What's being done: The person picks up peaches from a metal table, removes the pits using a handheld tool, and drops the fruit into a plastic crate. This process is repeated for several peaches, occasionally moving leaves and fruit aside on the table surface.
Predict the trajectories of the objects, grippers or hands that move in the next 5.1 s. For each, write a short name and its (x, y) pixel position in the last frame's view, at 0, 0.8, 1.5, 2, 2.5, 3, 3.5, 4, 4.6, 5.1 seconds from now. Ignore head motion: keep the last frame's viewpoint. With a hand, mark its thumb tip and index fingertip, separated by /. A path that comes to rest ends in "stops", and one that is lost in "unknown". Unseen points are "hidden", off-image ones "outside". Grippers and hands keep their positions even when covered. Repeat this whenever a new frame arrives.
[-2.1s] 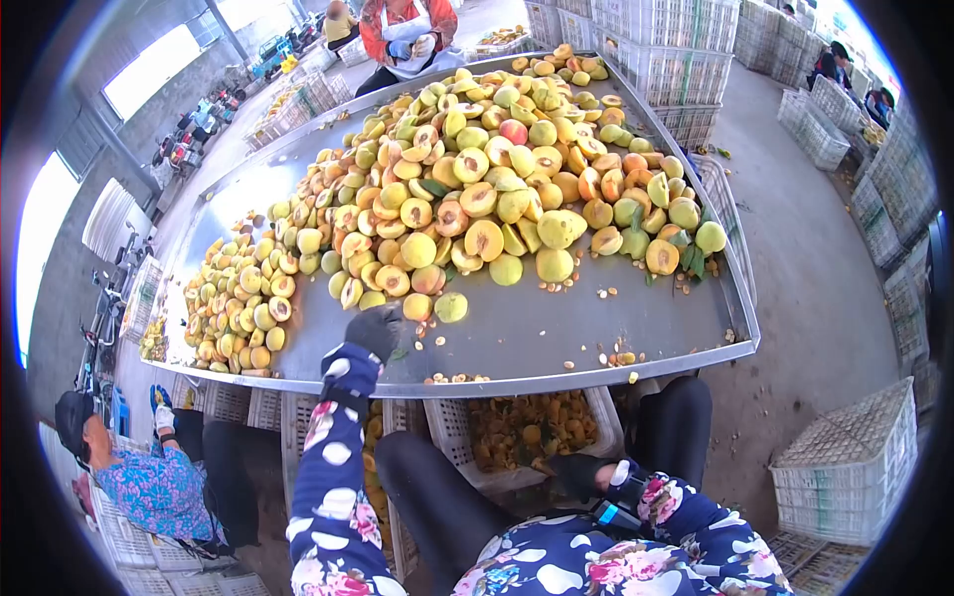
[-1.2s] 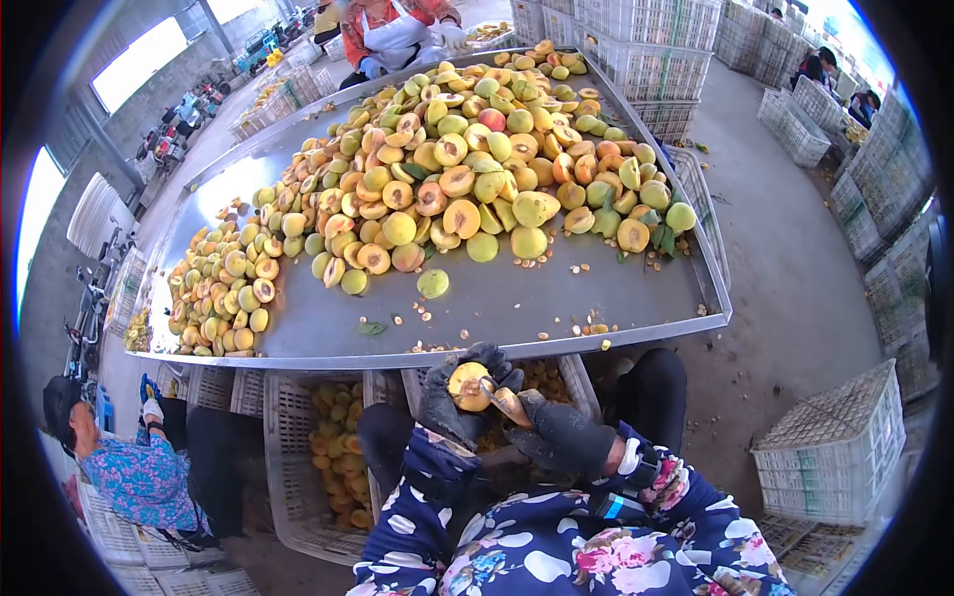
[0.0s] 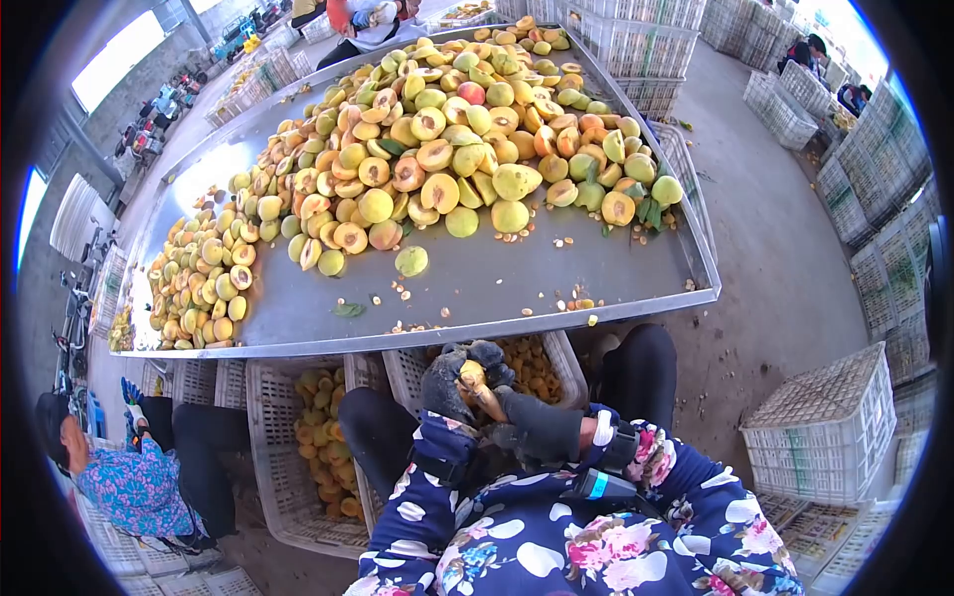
wooden-handled pitting tool: (487, 399) (507, 386) (503, 407) (504, 371) (484, 381) (480, 388) (476, 395) (473, 399) (481, 397) (497, 405)
yellow peach half: (471, 377) (440, 372) hidden hidden hidden hidden hidden hidden hidden hidden
green-yellow peach half: (411, 261) (411, 261) (424, 250) (405, 313) (448, 376) (460, 375) (458, 384) (460, 387) (466, 381) (480, 393)
left hand: (456, 355)/(479, 350) (426, 343)/(444, 336) (435, 267)/(429, 243) (382, 284)/(431, 285) (444, 346)/(469, 335) (463, 357)/(478, 350) (474, 378)/(481, 362) (463, 372)/(470, 363) (461, 363)/(475, 352) (477, 369)/(492, 368)
right hand: (487, 430)/(485, 420) (517, 416)/(504, 415) (511, 425)/(512, 413) (515, 397)/(501, 379) (495, 413)/(498, 384) (493, 422)/(481, 390) (488, 423)/(484, 398) (485, 428)/(480, 421) (488, 420)/(474, 421) (505, 429)/(492, 429)

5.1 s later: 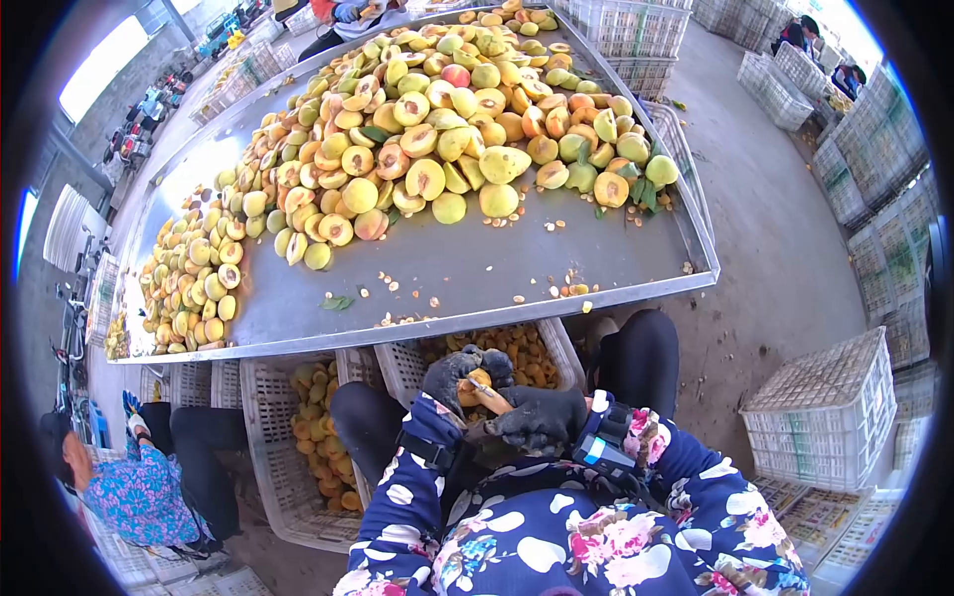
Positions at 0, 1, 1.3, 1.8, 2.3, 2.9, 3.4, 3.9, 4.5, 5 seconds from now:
wooden-handled pitting tool: (490, 398) (505, 386) (495, 402) (479, 396) (479, 360) (480, 369) (477, 377) (471, 386) (463, 396) (484, 391)
green-yellow peach half: (473, 386) (337, 389) hidden hidden hidden hidden hidden hidden hidden hidden
orange peach half: (337, 229) (337, 229) (337, 229) (343, 250) (423, 342) (452, 363) stops
left hand: (469, 360)/(485, 359) (339, 372)/(333, 357) (304, 270)/(301, 270) (341, 244)/(341, 237) (419, 331)/(442, 313) (437, 342)/(453, 320) (441, 344)/(458, 324) (444, 354)/(465, 336) (458, 366)/(452, 346) (444, 351)/(450, 338)
right hand: (499, 423)/(486, 422) (521, 406)/(521, 393) (505, 421)/(506, 406) (488, 413)/(481, 403) (490, 396)/(488, 367) (496, 405)/(500, 380) (492, 410)/(487, 381) (487, 411)/(472, 390) (474, 428)/(467, 423) (499, 423)/(482, 419)

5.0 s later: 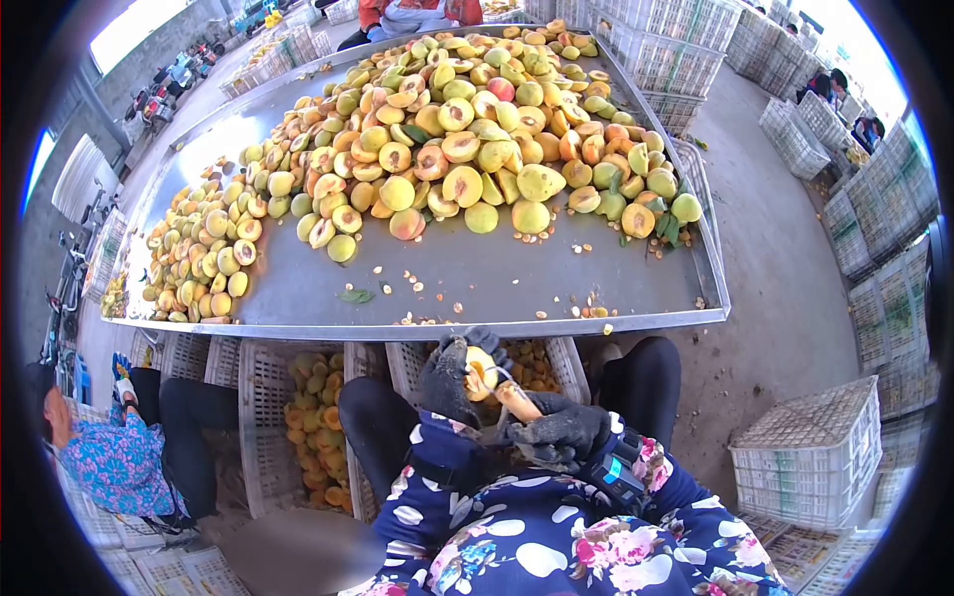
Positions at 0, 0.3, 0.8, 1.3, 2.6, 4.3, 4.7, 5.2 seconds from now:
wooden-handled pitting tool: (513, 398) (510, 393) (500, 401) (491, 398) (490, 403) (516, 404) (508, 391) (498, 374)
orange peach half: (479, 372) (406, 349) hidden hidden hidden hidden hidden hidden
yellow peach half: (346, 219) (346, 219) (346, 219) (364, 230) (471, 386) (494, 380) hidden hidden
left hand: (467, 356)/(474, 344) (419, 339)/(412, 326) (321, 220)/(315, 221) (367, 225)/(374, 215) (474, 371)/(489, 359) (483, 359)/(492, 355) (295, 370)/(292, 377) (359, 259)/(356, 244)
right hand: (525, 429)/(506, 425) (516, 419)/(518, 411) (510, 420)/(514, 416) (507, 407)/(501, 416) (504, 437)/(501, 408) (526, 435)/(512, 433) (534, 436)/(539, 426) (518, 415)/(520, 401)

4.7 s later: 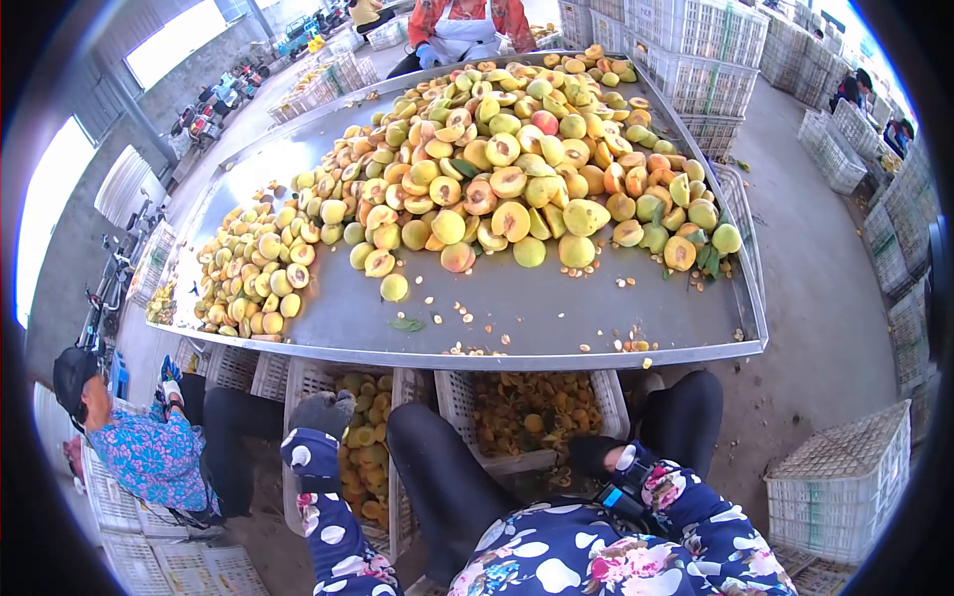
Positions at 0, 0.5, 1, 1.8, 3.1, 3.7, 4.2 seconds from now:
wooden-handled pitting tool: (547, 422) (538, 405) (529, 389) (535, 406) (530, 423) (523, 429) (532, 426)
green-yellow peach half: (394, 288) (400, 279) (462, 362) (514, 387) (516, 401) stops
left hand: (345, 392)/(342, 397) (411, 289)/(408, 274) (448, 330)/(479, 323) (501, 369)/(521, 358) (525, 399)/(537, 391) (494, 379)/(517, 364) (498, 372)/(521, 363)
right hand: (572, 463)/(577, 454) (557, 443)/(561, 429) (534, 428)/(537, 403) (537, 431)/(529, 404) (542, 453)/(536, 428) (525, 463)/(517, 455) (534, 454)/(523, 451)

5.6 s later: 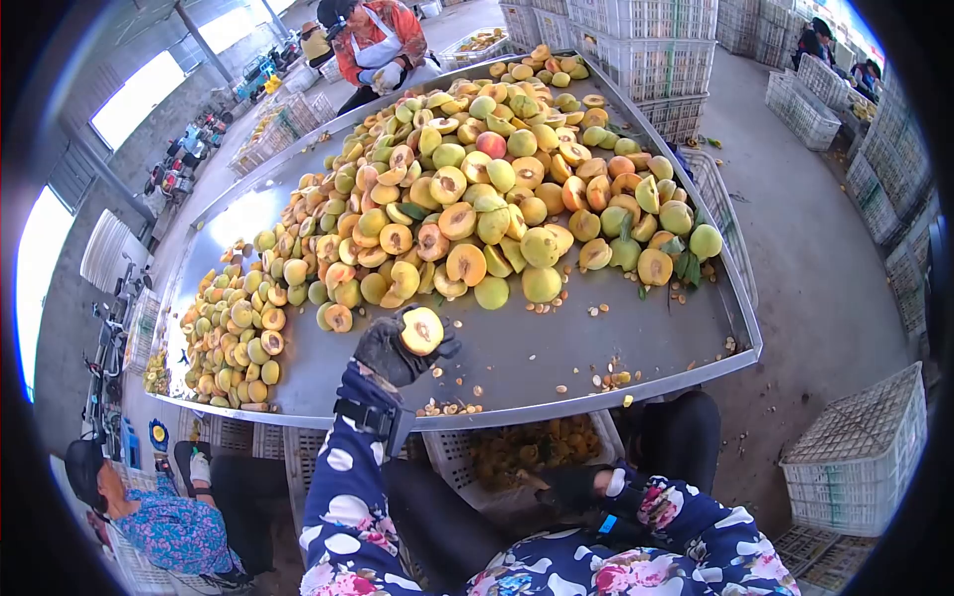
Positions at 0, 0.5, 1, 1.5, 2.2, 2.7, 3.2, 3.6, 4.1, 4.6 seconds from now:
wooden-handled pitting tool: (532, 478) (529, 480) (529, 501) (534, 502) (526, 496) (506, 501) (499, 485) (491, 477) stops
red-blushed peach half: (420, 331) (457, 456) (499, 476) (492, 500) (494, 504) (485, 486) (478, 478) (470, 470) (475, 458) (469, 465)
left hand: (411, 320)/(428, 313) (429, 429)/(462, 413) (468, 455)/(506, 434) (462, 478)/(499, 448) (463, 484)/(487, 452) (459, 469)/(479, 441) (460, 467)/(469, 433) (445, 454)/(463, 427) (468, 448)/(479, 431) (470, 452)/(482, 433)
right hand: (538, 493)/(532, 483) (536, 516)/(529, 498) (533, 534)/(527, 524) (535, 538)/(540, 516) (529, 531)/(532, 508) (515, 533)/(516, 503) (510, 519)/(512, 492) (502, 510)/(505, 482) (495, 495)/(498, 484) (492, 504)/(491, 498)

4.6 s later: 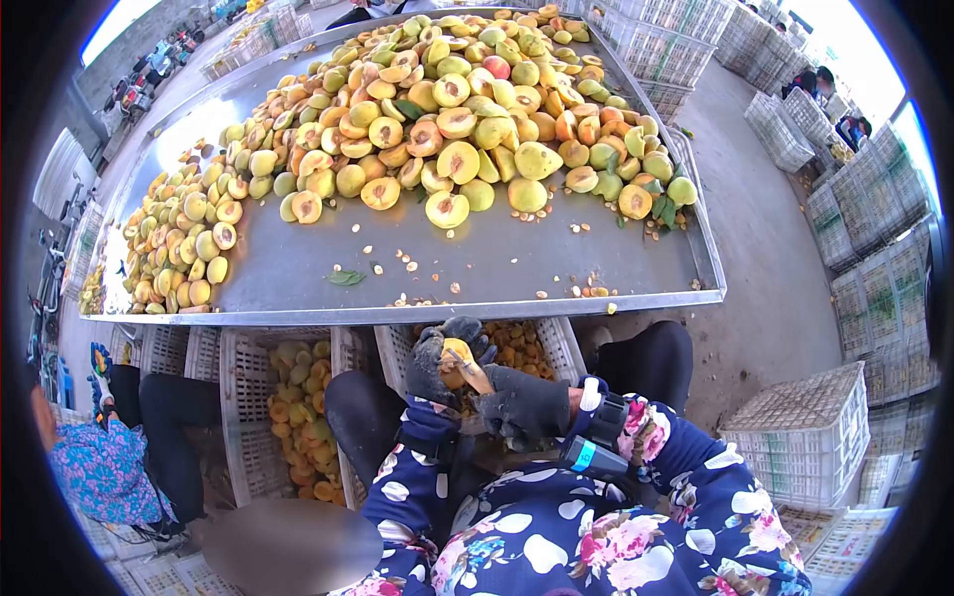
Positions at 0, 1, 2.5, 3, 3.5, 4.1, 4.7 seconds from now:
wooden-handled pitting tool: (473, 374) (475, 381) (471, 375) hidden hidden (509, 367) (539, 360)
red-blushed peach half: (455, 359) (459, 361) (445, 368) (287, 417) hidden hidden hidden
yellow peach half: (380, 192) (380, 192) (380, 192) (380, 192) (380, 192) (379, 246) (503, 353)
left hand: (456, 345)/(467, 326) (457, 348)/(468, 336) (419, 352)/(433, 338) (249, 395)/(269, 372) (354, 207)/(347, 207) (359, 228)/(389, 217) (472, 327)/(490, 299)
right hand: (479, 406)/(474, 401) (480, 407)/(475, 401) (472, 409)/(477, 391) (538, 420)/(539, 406) (522, 412)/(527, 404) (525, 391)/(516, 382) (550, 407)/(546, 378)

